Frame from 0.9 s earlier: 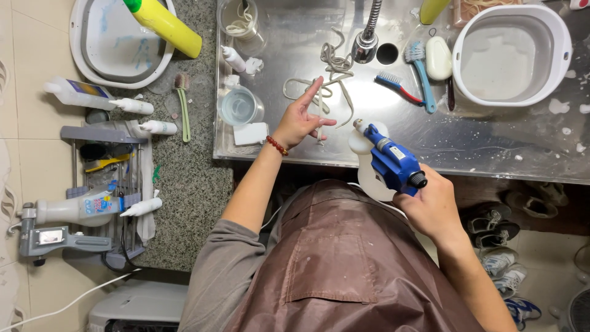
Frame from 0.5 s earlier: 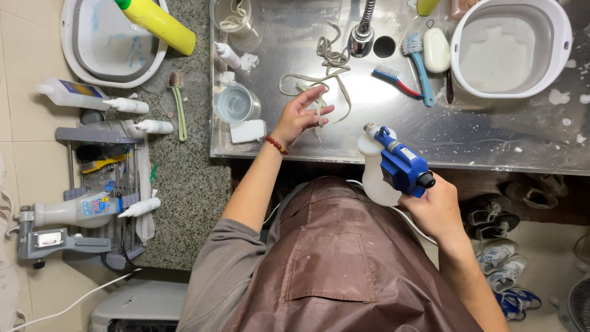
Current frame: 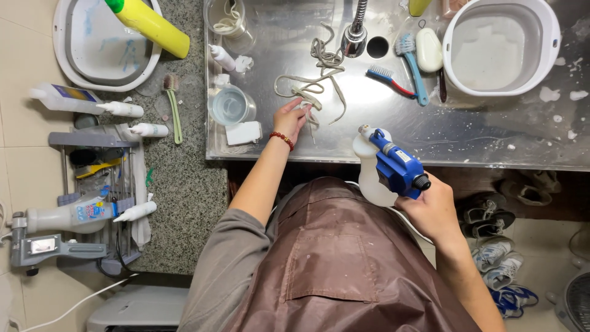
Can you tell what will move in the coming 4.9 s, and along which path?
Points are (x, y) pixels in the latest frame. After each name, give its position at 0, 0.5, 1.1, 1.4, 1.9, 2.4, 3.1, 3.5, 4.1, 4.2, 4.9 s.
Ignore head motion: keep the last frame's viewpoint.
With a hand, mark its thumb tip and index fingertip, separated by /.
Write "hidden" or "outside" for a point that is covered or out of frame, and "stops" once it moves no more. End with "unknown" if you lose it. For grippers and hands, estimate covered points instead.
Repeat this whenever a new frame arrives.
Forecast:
blue spray gun with white bottle: (394, 168) (391, 167) (393, 168) (392, 168) (396, 169) (393, 168) (380, 166) stops
left hand: (305, 109)/(302, 96) (302, 106)/(303, 97) (321, 111)/(311, 82) (314, 110)/(309, 95) (329, 115)/(325, 100) (331, 121)/(324, 84) (333, 123)/(325, 74) (333, 123)/(324, 74) (332, 126)/(324, 76) stops

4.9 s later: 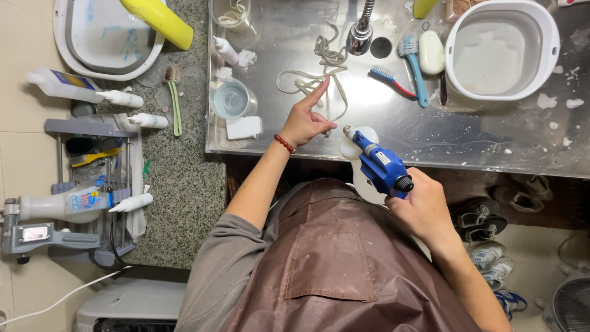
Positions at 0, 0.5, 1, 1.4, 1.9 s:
blue spray gun with white bottle: (381, 167) (383, 163) (403, 167) stops
off-white shoelace: (309, 86) (310, 86) (318, 95) (314, 86) (313, 87)
left hand: (333, 128)/(329, 77) (333, 129)/(329, 79) (324, 118)/(318, 70) (318, 100)/(323, 90) (328, 118)/(330, 94)
right hand: (392, 197)/(393, 182) (395, 195)/(395, 179) (407, 200)/(412, 186) (405, 203)/(412, 190) (402, 203)/(410, 193)

